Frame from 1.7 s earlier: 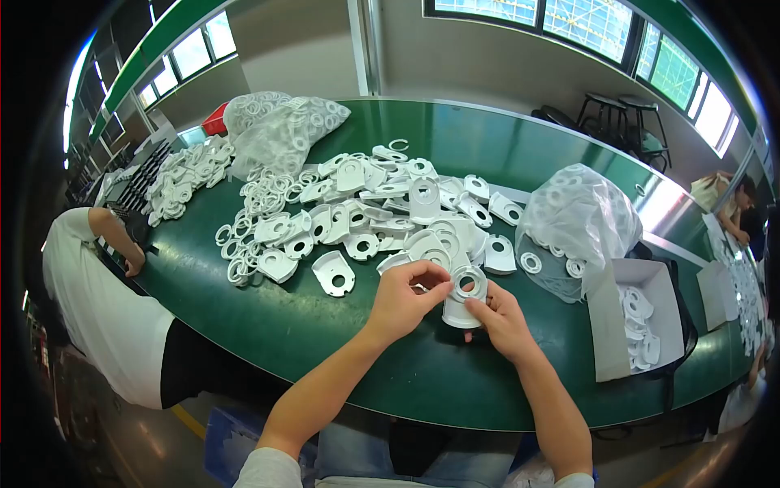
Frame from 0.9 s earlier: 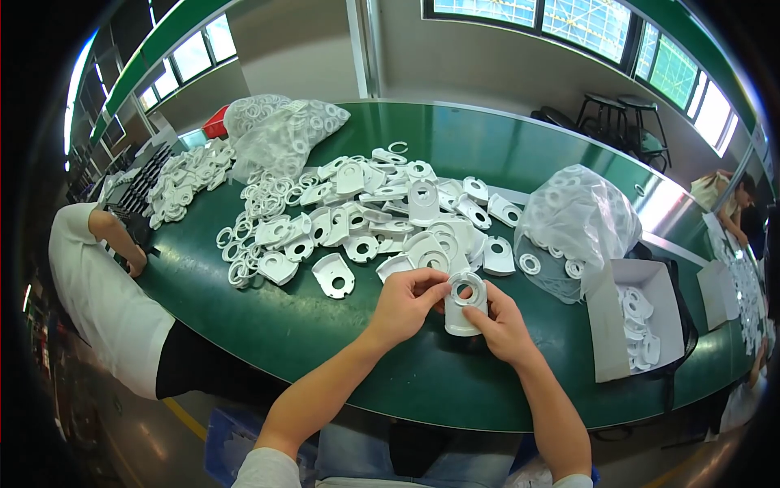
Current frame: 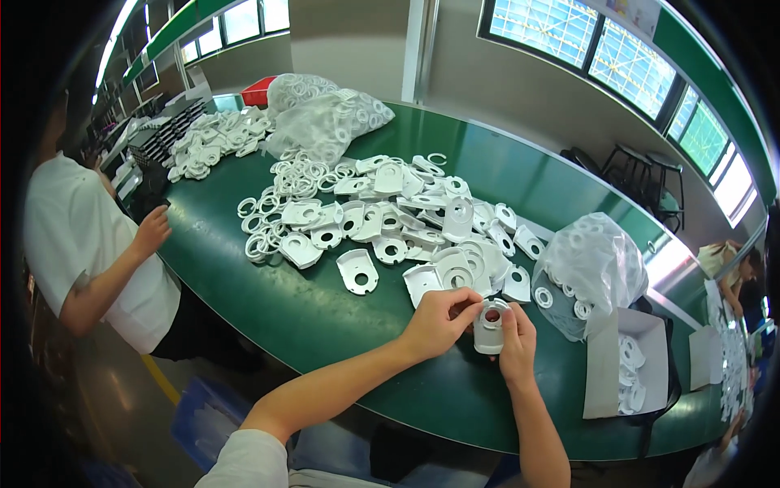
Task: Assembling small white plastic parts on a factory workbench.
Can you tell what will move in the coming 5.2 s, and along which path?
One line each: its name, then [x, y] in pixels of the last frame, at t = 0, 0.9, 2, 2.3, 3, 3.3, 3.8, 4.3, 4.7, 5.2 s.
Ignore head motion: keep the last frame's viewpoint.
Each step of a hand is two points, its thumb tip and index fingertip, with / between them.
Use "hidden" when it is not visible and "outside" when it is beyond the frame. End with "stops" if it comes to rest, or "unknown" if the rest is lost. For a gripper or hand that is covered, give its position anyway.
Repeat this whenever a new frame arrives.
white plastic housing plate: [490, 328] [490, 313] [603, 317] [651, 373] hidden hidden hidden hidden hidden hidden
white plastic housing plate: [423, 282] [423, 282] [432, 290] [434, 292] [486, 316] [479, 310] [474, 308] [493, 332] [485, 339] [488, 337]
small white plastic washer: [544, 296] [544, 296] [544, 296] [544, 296] [545, 305] [501, 320] [499, 319] [497, 318] [488, 325] [490, 324]
left hand: [480, 309]/[484, 304] [479, 307]/[489, 285] [449, 289]/[453, 269] [432, 297]/[434, 260] [479, 313]/[482, 294] [476, 309]/[472, 295] [471, 312]/[468, 301] [433, 349]/[445, 336] [270, 257]/[268, 250] [276, 196]/[274, 196]
right hand: [506, 309]/[489, 317] [501, 315]/[488, 310] [604, 321]/[616, 306] [658, 366]/[670, 356] [547, 309]/[550, 305] [506, 313]/[493, 310] [513, 304]/[487, 303] [508, 311]/[489, 311] [496, 314]/[479, 319] [498, 314]/[481, 319]

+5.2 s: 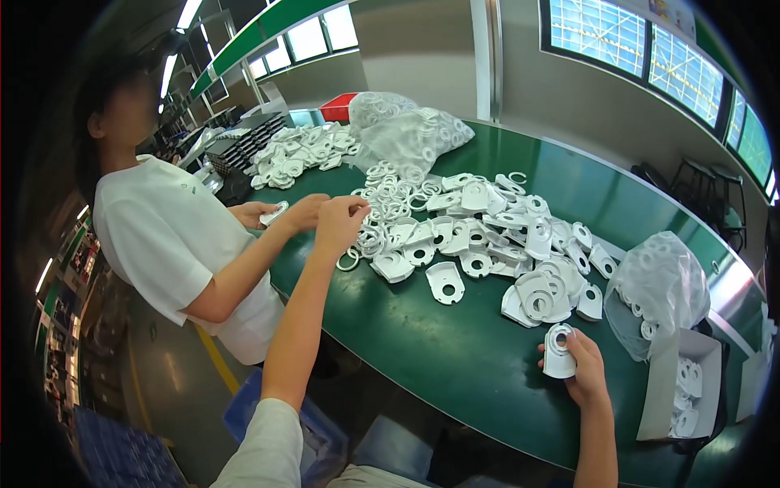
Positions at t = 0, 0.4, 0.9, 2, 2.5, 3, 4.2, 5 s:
thin white plastic ring: hidden hidden [470, 252] [537, 305] [558, 323] [555, 331] [562, 334] [562, 331]
left hand: [367, 209]/[364, 208] [362, 203]/[358, 199] [473, 248]/[475, 246] [542, 300]/[549, 298] [551, 311]/[550, 314] [548, 321]/[544, 324] [552, 330]/[557, 320] [552, 325]/[555, 320]
right hand: [570, 330]/[553, 335] [568, 330]/[553, 335] [569, 331]/[552, 330] [551, 354]/[553, 324] [550, 355]/[555, 322] [548, 363]/[557, 320] [554, 353]/[562, 316] [552, 353]/[563, 319]

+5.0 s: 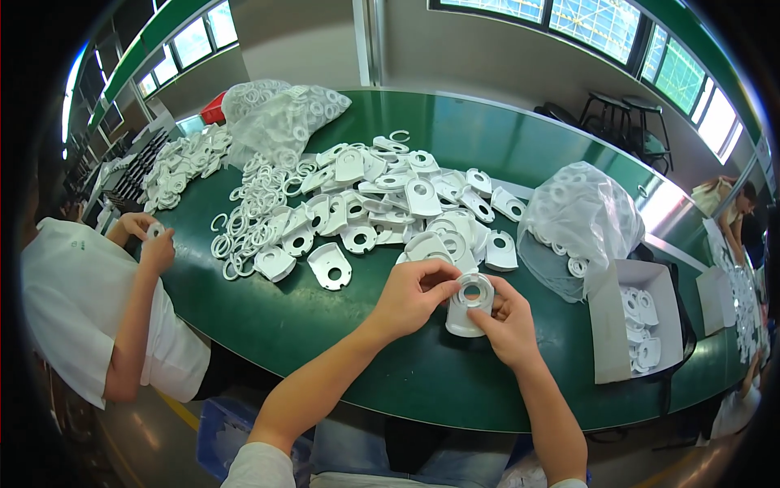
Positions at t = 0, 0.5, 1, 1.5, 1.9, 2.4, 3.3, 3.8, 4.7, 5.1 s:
white plastic housing plate: [469, 306] [474, 302] [469, 314] [467, 321] [477, 313] [590, 280] hidden hidden hidden hidden
thin white plastic ring: [473, 290] [474, 287] [471, 297] [467, 307] [472, 300] hidden hidden hidden hidden hidden
white plastic housing plate: hidden [426, 250] [426, 250] [426, 250] [426, 250] [425, 263] [435, 267] [460, 303] [469, 309] [451, 309]
small white plastic washer: hidden hidden hidden hidden hidden hidden [577, 266] [486, 282] [471, 295] [452, 293]
left hand: [458, 287]/[461, 280] [457, 282]/[459, 281] [464, 294]/[472, 284] [465, 297]/[466, 288] [463, 295]/[476, 279] [431, 267]/[423, 239] [451, 279]/[430, 248] [458, 277]/[467, 272] [417, 292]/[418, 269] [253, 284]/[249, 272]
right hand: [468, 316]/[471, 276] [475, 299]/[463, 287] [476, 296]/[459, 301] [476, 296]/[459, 307] [496, 285]/[466, 296] [590, 272]/[590, 254] [573, 275]/[579, 273] [494, 299]/[498, 285] [475, 290]/[461, 290] [461, 292]/[450, 296]

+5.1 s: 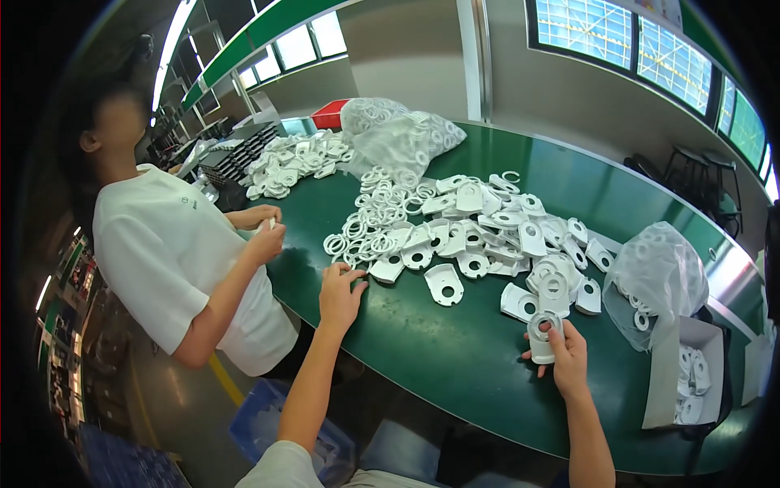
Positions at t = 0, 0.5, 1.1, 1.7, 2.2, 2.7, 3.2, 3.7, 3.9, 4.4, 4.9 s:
white plastic housing plate: [545, 338] [546, 338] [554, 334] [555, 331] [559, 332] [559, 331] [557, 342] [563, 338] [566, 341] [707, 390] hidden
thin white plastic ring: hidden [351, 259] [547, 294] [554, 313] [558, 317] [558, 318] [558, 330] [562, 327] [565, 331] hidden hidden
left hand: [363, 284]/[362, 273] [360, 275]/[362, 267] [541, 290]/[551, 278] [546, 305]/[545, 306] [549, 307]/[549, 299] [548, 311]/[551, 307] [558, 320]/[561, 319] [556, 335]/[568, 314] [546, 304]/[548, 311] [547, 314]/[553, 299] [546, 317]/[554, 291]
right hand: [554, 326]/[543, 328] [553, 325]/[543, 327] [563, 321]/[548, 319] [579, 318]/[549, 316] [558, 331]/[553, 314] [559, 331]/[555, 315] [569, 323]/[552, 332] [580, 319]/[557, 328] [574, 331]/[564, 330] [712, 371]/[723, 360] [635, 330]/[641, 329]

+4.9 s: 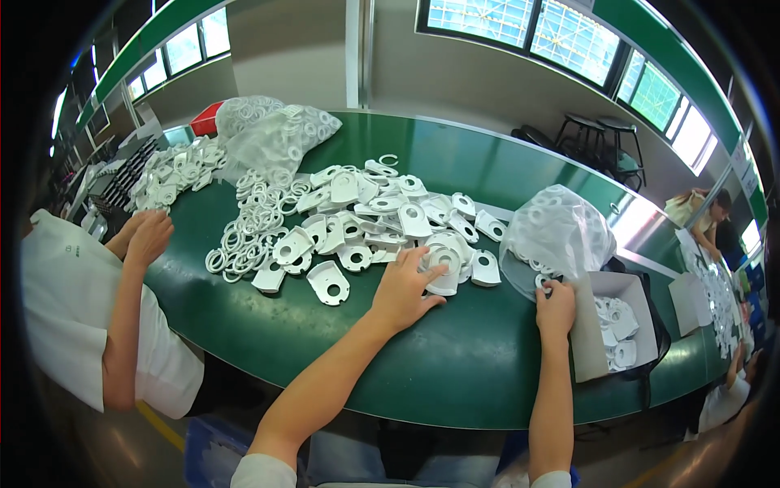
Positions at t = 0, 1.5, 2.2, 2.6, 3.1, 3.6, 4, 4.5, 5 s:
white plastic housing plate: [441, 271] [459, 310] [453, 321] [454, 320] [456, 317] [462, 310] stops
small white plastic washer: [544, 284] [463, 297] [455, 308] [457, 306] [457, 303] [464, 300] [466, 295] hidden hidden
thin white plastic ring: hidden hidden hidden [240, 303] [404, 300] [458, 277] [465, 288] [462, 297] [467, 298]
left hand: [439, 297]/[442, 270] [455, 301]/[451, 304] [242, 292]/[235, 285] [246, 310]/[243, 303] [396, 290]/[401, 278] [438, 277]/[438, 277] [451, 297]/[449, 294] [446, 305]/[442, 302] [449, 307]/[445, 300]
right hand: [539, 291]/[546, 288] [465, 307]/[459, 297] [461, 312]/[454, 304] [462, 311]/[455, 303] [460, 308]/[453, 303] [462, 321]/[459, 296] [463, 320]/[463, 289] [462, 323]/[462, 291] [461, 317]/[463, 292]

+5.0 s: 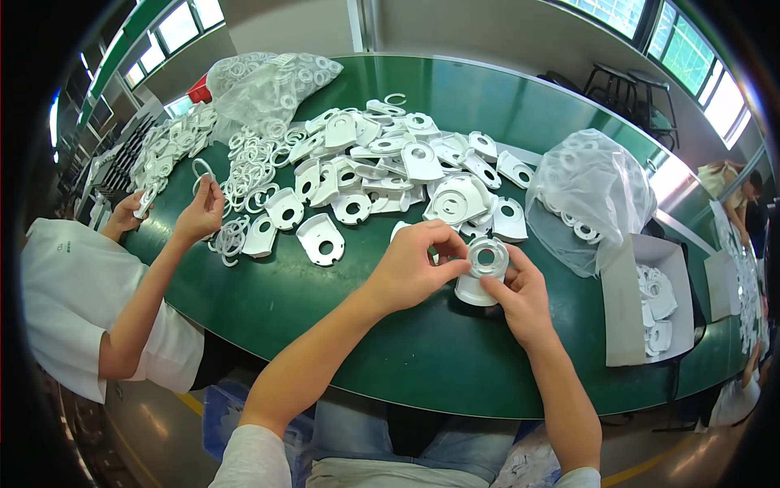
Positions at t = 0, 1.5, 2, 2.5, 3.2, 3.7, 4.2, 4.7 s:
white plastic housing plate: [481, 272] [475, 285] [658, 267] hidden hidden hidden hidden hidden
thin white plastic ring: [486, 256] [474, 270] hidden hidden hidden hidden hidden hidden
white plastic housing plate: [401, 232] [401, 232] [401, 232] [401, 232] [401, 232] [436, 281] [456, 264] [471, 271]
small white plastic washer: hidden hidden hidden hidden hidden [573, 229] [570, 227] [484, 261]
left hand: [464, 267]/[459, 259] [478, 271]/[481, 258] [491, 353]/[507, 343] [550, 460]/[565, 463] [419, 298]/[421, 277] [434, 296]/[430, 266] [461, 261]/[462, 246] [476, 286]/[478, 246]
right hand: [479, 279]/[483, 249] [493, 261]/[469, 277] [658, 258]/[648, 255] [537, 381]/[542, 355] [535, 298]/[535, 294] [569, 241]/[575, 227] [566, 237]/[572, 224] [502, 256]/[501, 247]

